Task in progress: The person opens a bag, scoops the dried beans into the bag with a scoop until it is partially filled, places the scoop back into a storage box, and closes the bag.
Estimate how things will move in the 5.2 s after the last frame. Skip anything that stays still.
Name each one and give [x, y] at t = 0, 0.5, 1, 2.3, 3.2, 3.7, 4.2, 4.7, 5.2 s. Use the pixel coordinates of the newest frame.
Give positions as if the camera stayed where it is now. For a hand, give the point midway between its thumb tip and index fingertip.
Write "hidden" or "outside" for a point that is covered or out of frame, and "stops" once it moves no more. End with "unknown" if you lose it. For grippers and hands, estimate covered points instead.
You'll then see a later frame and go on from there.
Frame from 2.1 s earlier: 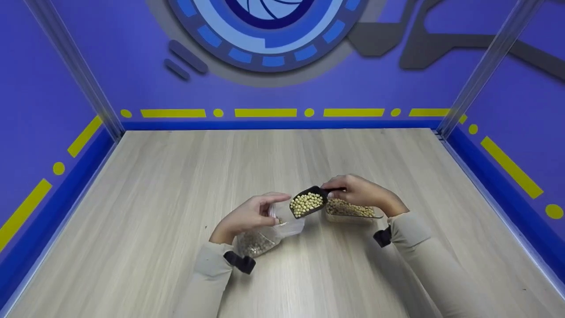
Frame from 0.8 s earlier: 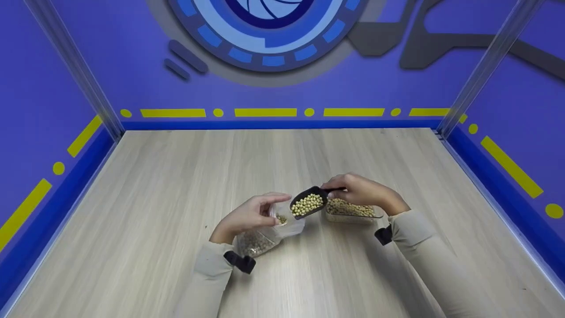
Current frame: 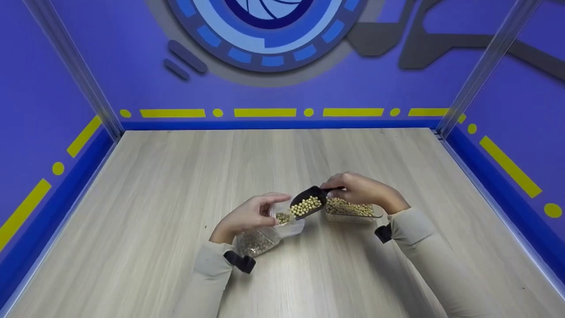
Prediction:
black plastic scoop: [310, 201] [310, 200] [310, 201] [340, 187] [367, 191] [371, 194] [369, 199] [365, 199] [360, 199]
right hand: [328, 196] [327, 195] [328, 195] [356, 184] [380, 189] [382, 192] [379, 197] [375, 197] [373, 195]

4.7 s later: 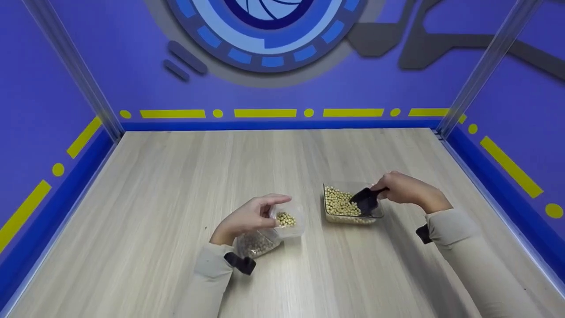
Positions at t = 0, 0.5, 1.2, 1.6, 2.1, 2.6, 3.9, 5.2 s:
black plastic scoop: [365, 200] [361, 200] [353, 201] [347, 202] stops
right hand: [376, 197] [374, 196] [365, 201] [361, 203] [361, 202] [360, 200] [361, 200] [363, 196]

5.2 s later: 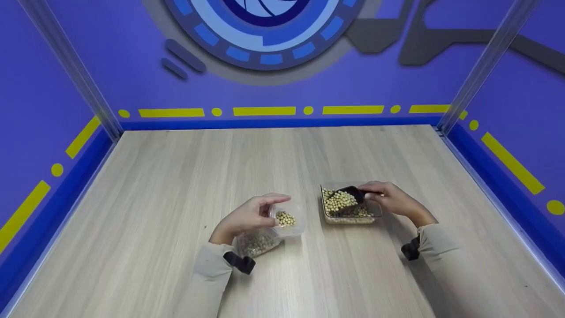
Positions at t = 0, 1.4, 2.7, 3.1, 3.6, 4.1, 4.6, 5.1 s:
black plastic scoop: [345, 199] [349, 193] [327, 194] [318, 199] [311, 203] stops
right hand: [363, 194] [365, 191] [344, 192] [335, 195] [329, 199] stops

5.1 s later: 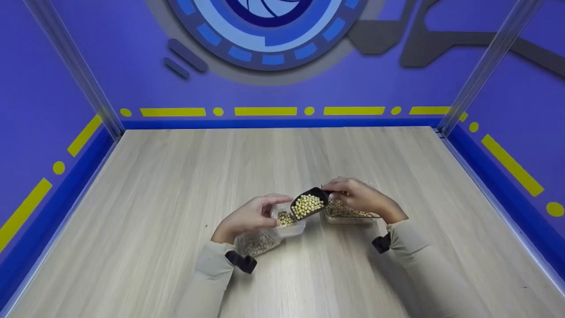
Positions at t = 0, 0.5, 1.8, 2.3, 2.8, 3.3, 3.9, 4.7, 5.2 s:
black plastic scoop: [310, 202] [310, 202] [310, 192] [309, 188] [307, 185] [314, 183] [340, 179] [362, 185] [367, 189]
left hand: [288, 216] [288, 216] [285, 207] [283, 204] stops
right hand: [328, 196] [329, 196] [328, 188] [326, 183] [324, 181] [332, 179] [357, 177] [378, 183] [381, 185]

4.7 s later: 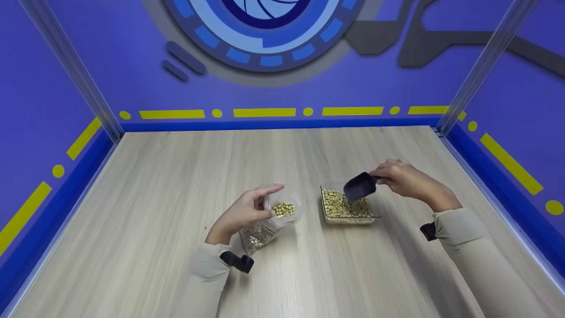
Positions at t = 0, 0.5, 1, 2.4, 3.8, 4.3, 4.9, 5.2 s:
black plastic scoop: [361, 185] [367, 189] [365, 191] [356, 192] [346, 198] [341, 200] stops
right hand: [377, 183] [380, 185] [379, 186] [370, 190] [362, 195] [358, 197] stops

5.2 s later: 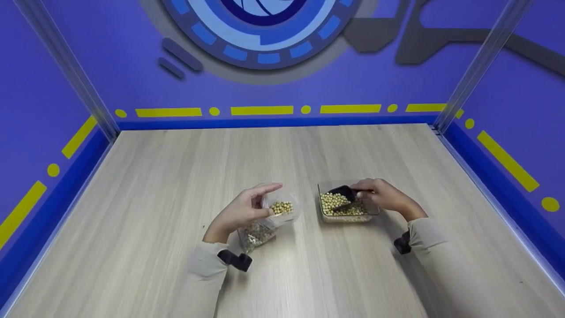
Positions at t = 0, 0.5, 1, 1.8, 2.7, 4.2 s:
black plastic scoop: [340, 198] [342, 198] [343, 198] [343, 198] [344, 194] [334, 186]
right hand: [355, 195] [357, 193] [358, 193] [359, 192] [361, 190] [350, 184]

